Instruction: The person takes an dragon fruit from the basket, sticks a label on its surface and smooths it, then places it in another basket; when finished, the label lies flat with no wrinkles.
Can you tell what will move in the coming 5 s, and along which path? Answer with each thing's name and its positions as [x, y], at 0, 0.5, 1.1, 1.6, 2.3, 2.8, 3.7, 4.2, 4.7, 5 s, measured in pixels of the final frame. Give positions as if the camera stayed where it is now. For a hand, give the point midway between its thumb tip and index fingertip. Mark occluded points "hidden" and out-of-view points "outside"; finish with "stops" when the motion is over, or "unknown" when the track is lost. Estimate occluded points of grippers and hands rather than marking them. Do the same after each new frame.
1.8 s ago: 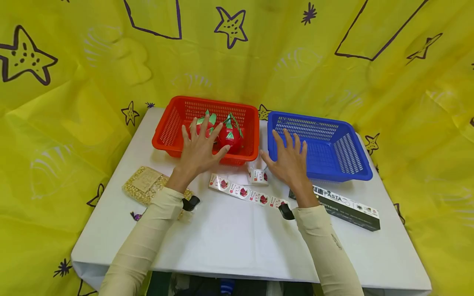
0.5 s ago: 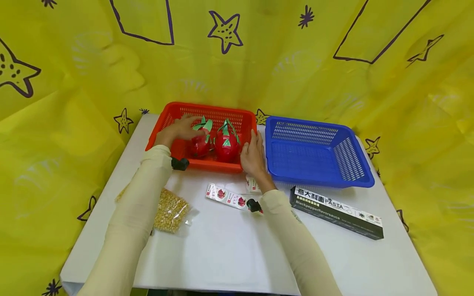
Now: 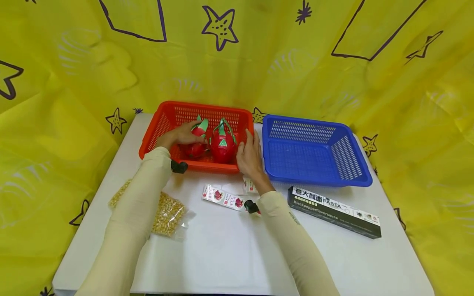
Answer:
red dragon fruit with green leaves: [197, 143] [193, 140] [197, 167] [199, 190] [212, 213] [225, 206] [228, 203] [229, 205] [226, 205] [222, 205]
white sticker label with fruit picture: [252, 210] [252, 210] [252, 210] [252, 210] hidden hidden [263, 202] [239, 203] [230, 205] [226, 206]
left hand: [207, 130] [204, 127] [207, 153] [210, 175] [225, 199] [237, 195] [240, 192] [236, 182] [234, 186] [231, 189]
right hand: [248, 135] [246, 134] [244, 140] [242, 153] [251, 192] [251, 199] [272, 191] [252, 191] [239, 192] [230, 200]

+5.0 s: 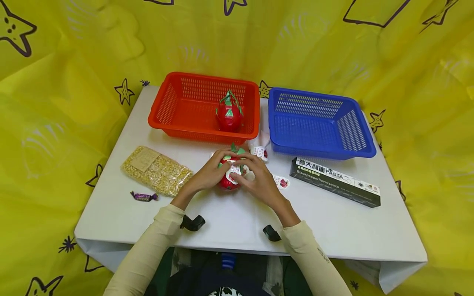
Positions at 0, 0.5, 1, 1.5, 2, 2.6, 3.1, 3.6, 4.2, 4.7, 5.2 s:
red dragon fruit with green leaves: [230, 173] [227, 173] [228, 173] [227, 173] [228, 173] [227, 174] [229, 173] [227, 168] [229, 168] [264, 179] [320, 144]
white sticker label with fruit picture: [233, 173] [230, 170] [229, 173] [230, 171] [229, 173] [229, 173] [230, 173] [235, 169] [236, 167] [278, 176] [336, 144]
left hand: [238, 159] [237, 165] [235, 158] [235, 164] [232, 159] [232, 159] [233, 159] [223, 145] [220, 145] [249, 143] [287, 115]
right hand: [237, 169] [236, 171] [235, 171] [236, 169] [235, 166] [235, 164] [232, 168] [227, 160] [229, 162] [265, 168] [322, 134]

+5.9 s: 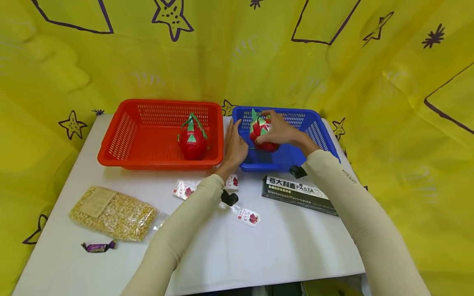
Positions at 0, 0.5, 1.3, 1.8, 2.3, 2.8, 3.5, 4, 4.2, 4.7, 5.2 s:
red dragon fruit with green leaves: [265, 134] [258, 142] [255, 143] [254, 143] [250, 146] stops
red dragon fruit with green leaves: [193, 141] [193, 141] [193, 141] [193, 141] [193, 141] [193, 141] [193, 141] [194, 142] [193, 143] [193, 143] [182, 141]
left hand: [244, 128] [243, 129] [243, 129] [245, 128] [240, 116] [199, 114] [190, 119] [201, 122] [203, 129] [202, 132] [189, 129]
right hand: [262, 126] [256, 136] [254, 135] [258, 133] [254, 115] [221, 123] [219, 130] stops

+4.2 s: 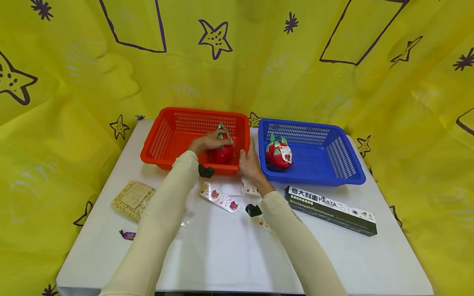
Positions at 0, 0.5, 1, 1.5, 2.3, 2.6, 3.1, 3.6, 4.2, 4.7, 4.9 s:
red dragon fruit with green leaves: [222, 149] [222, 149] [217, 145] [219, 213] [223, 205] stops
white sticker label with fruit picture: [264, 223] [264, 223] [264, 223] [264, 223] [264, 223] [264, 223] [262, 221] [248, 217] [228, 212] [229, 208] [231, 208]
left hand: [232, 137] [230, 139] [224, 135] [233, 202] [234, 191] [233, 188] [233, 187] [233, 186] [231, 188] [233, 197] [233, 193]
right hand: [249, 141] [250, 141] [249, 141] [250, 140] [248, 154] [263, 209] [268, 218] unknown

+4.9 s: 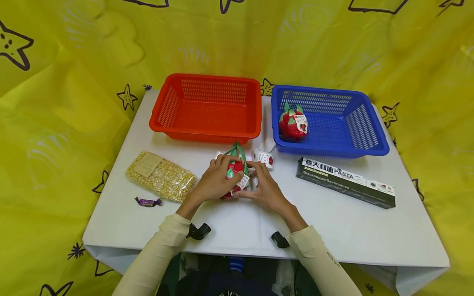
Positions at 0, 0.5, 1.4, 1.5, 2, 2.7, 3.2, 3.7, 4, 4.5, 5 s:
red dragon fruit with green leaves: [234, 176] [233, 176] [233, 176] [233, 177] [232, 176] [232, 177] [226, 175] [271, 186] [328, 147] [333, 122] [322, 129]
left hand: [244, 168] [244, 171] [240, 162] [239, 162] [238, 162] [237, 161] [217, 149] [255, 128] [290, 108] stops
right hand: [242, 178] [248, 170] [247, 173] [246, 172] [247, 169] [243, 170] [227, 168] [270, 174] [329, 137] [333, 114] [322, 123]

